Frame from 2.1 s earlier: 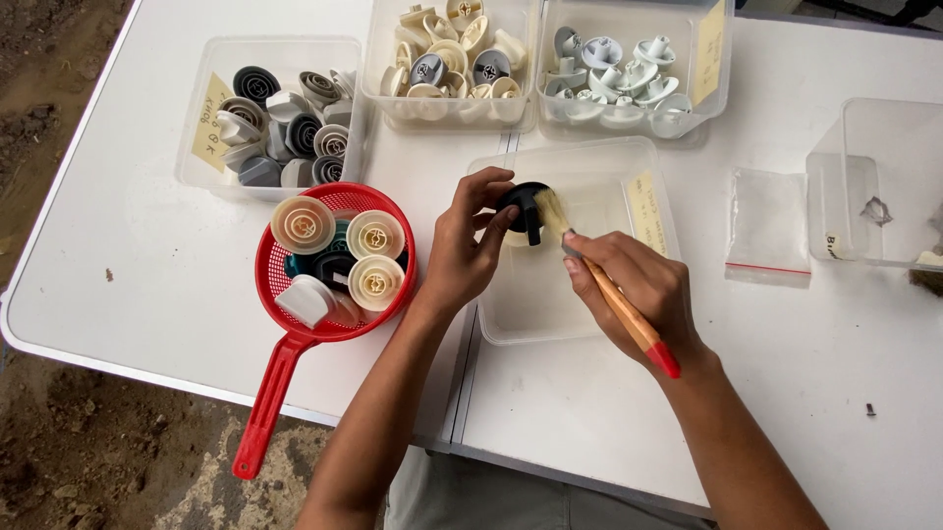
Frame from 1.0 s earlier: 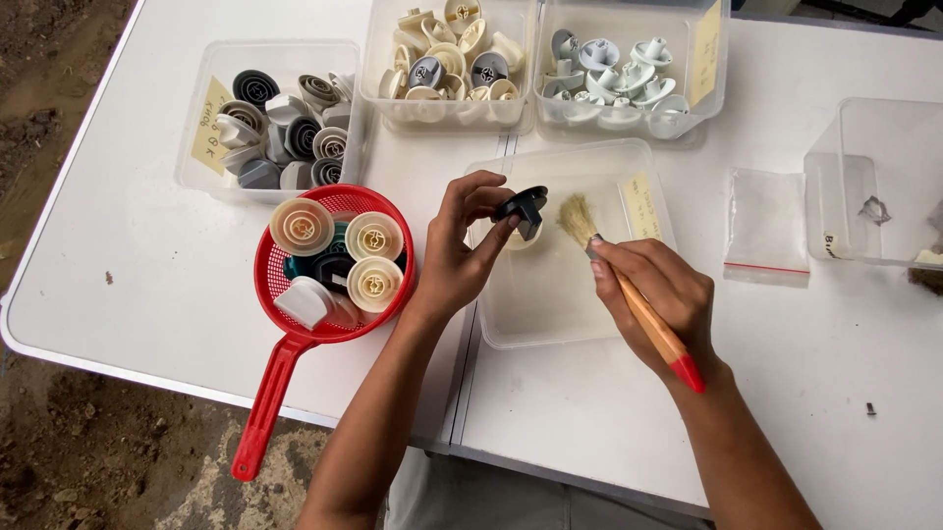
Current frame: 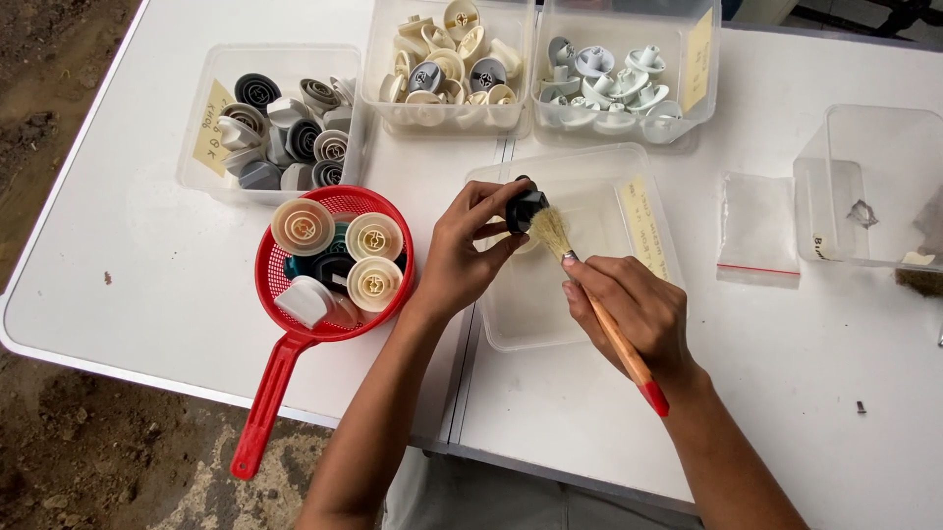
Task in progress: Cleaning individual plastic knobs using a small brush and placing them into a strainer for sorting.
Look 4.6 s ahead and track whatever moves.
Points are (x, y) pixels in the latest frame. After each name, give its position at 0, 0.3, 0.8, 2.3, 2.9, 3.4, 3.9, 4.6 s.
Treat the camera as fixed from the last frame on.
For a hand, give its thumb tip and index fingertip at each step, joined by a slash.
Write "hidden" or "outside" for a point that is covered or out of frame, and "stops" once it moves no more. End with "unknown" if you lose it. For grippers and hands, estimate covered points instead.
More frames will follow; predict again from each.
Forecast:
black plastic knob: (525, 208) (528, 208) (523, 208) (521, 215) (528, 210) (530, 217) (523, 225) (521, 238)
wooden brush with red tip: (598, 309) (588, 303) (598, 306) (594, 319) (625, 301) (629, 301) (610, 295) (614, 316)
left hand: (523, 234)/(527, 181) (524, 238)/(527, 184) (525, 237)/(525, 186) (512, 223)/(514, 205) (511, 231)/(510, 194) (519, 238)/(518, 198) (504, 244)/(514, 190) (510, 256)/(518, 194)
right hand: (568, 282)/(567, 269) (558, 276)/(561, 268) (566, 278)/(566, 272) (562, 286)/(559, 276) (608, 260)/(596, 255) (609, 257)/(599, 253) (578, 266)/(579, 263) (580, 287)/(574, 279)

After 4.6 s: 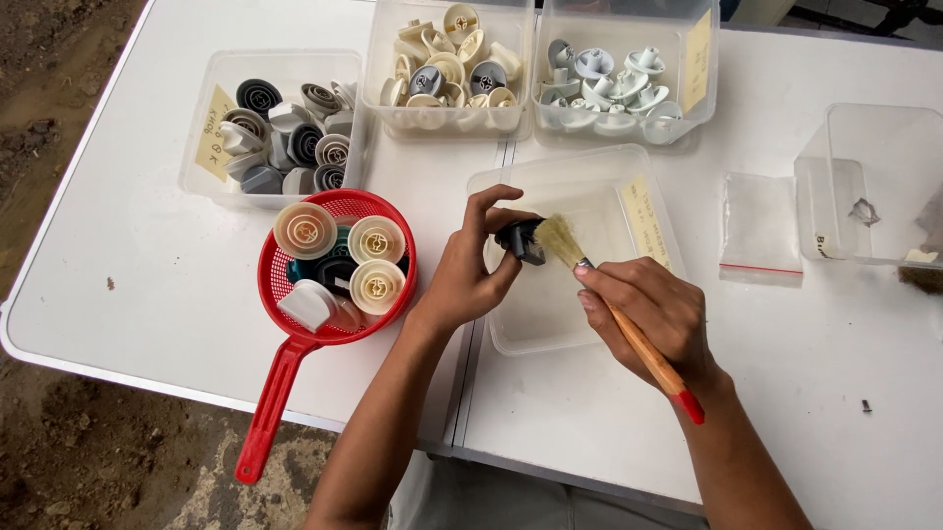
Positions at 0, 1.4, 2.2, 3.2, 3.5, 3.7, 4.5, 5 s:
black plastic knob: (523, 240) (537, 228) (545, 228) (531, 225) (544, 231) (532, 218) (530, 235) (523, 217)
left hand: (512, 258)/(520, 196) (530, 240)/(542, 207) (525, 239)/(542, 215) (533, 252)/(527, 205) (546, 258)/(546, 205) (537, 247)/(526, 192) (538, 256)/(543, 217) (539, 254)/(544, 222)
right hand: (582, 288)/(576, 280) (606, 271)/(597, 265) (577, 276)/(572, 274) (587, 267)/(584, 267) (573, 287)/(571, 279) (577, 277)/(578, 277) (583, 288)/(578, 282) (589, 285)/(581, 282)

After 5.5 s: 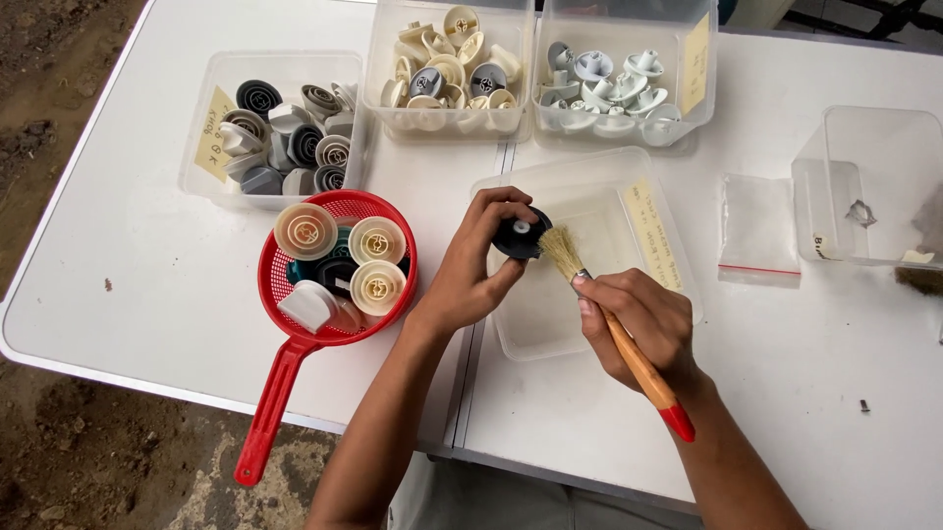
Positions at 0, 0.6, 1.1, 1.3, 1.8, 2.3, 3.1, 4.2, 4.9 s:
black plastic knob: (522, 231) (537, 240) (540, 242) (539, 250) (515, 254) (514, 245) (528, 242) (544, 225) (540, 222)
wooden brush with red tip: (616, 331) (633, 315) (633, 320) (643, 308) (636, 327) (640, 337) (625, 315) (625, 317) (643, 332)
left hand: (520, 256)/(532, 218) (531, 255)/(522, 201) (524, 251)/(534, 214) (530, 256)/(538, 219) (502, 230)/(536, 217) (497, 218)/(514, 199) (514, 231)/(517, 206) (540, 239)/(546, 231) (527, 236)/(535, 214)
right hand: (585, 295)/(579, 290) (603, 281)/(597, 269) (587, 289)/(572, 287) (621, 278)/(601, 262) (607, 288)/(594, 284) (608, 298)/(595, 293) (590, 276)/(582, 281) (593, 285)/(588, 273) (614, 292)/(593, 288)

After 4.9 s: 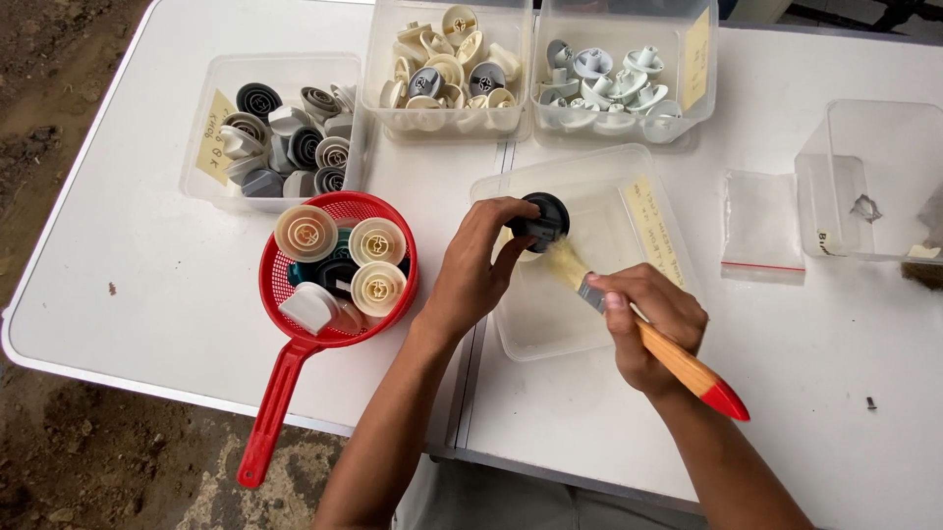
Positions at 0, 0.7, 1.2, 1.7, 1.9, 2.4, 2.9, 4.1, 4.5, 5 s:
wooden brush with red tip: (644, 330) (637, 315) (631, 300) (637, 294) (632, 305) (626, 295) (612, 310) (627, 306) (626, 302) (617, 304)
left hand: (526, 235)/(534, 212) (517, 234)/(516, 205) (518, 238)/(522, 213) (519, 241)/(531, 214) (518, 238)/(531, 212) (507, 235)/(525, 209) (514, 241)/(531, 212) (508, 233)/(515, 201) (507, 228)/(532, 203) (518, 235)/(524, 199)
right hand: (614, 290)/(593, 286) (607, 277)/(586, 284) (603, 262)/(595, 267) (611, 259)/(598, 257) (597, 274)/(585, 265) (592, 273)/(595, 252) (579, 291)/(576, 273) (596, 278)/(602, 261) (595, 278)/(603, 264) (592, 272)/(591, 259)

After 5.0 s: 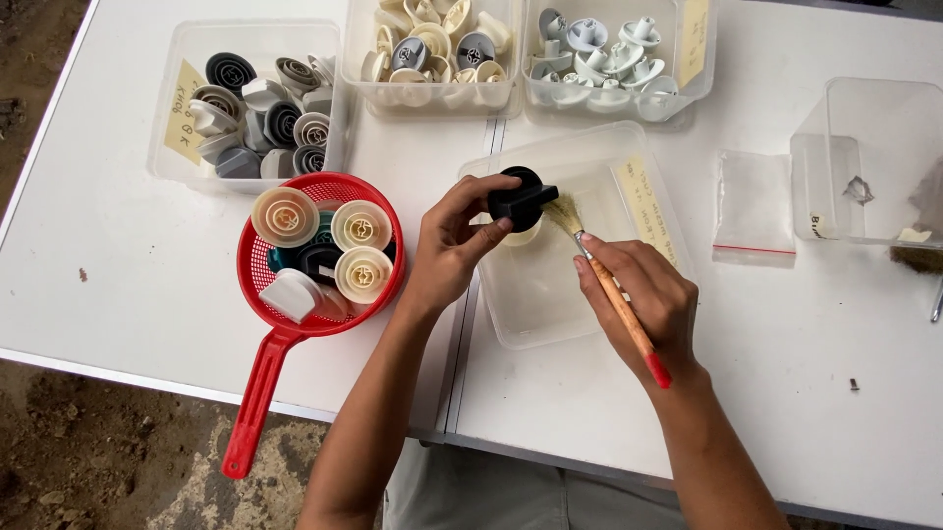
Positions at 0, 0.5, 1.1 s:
wooden brush with red tip: (609, 289) (606, 297) (637, 286)
right hand: (583, 256)/(583, 243) (577, 265)/(573, 252) (614, 250)/(618, 236)

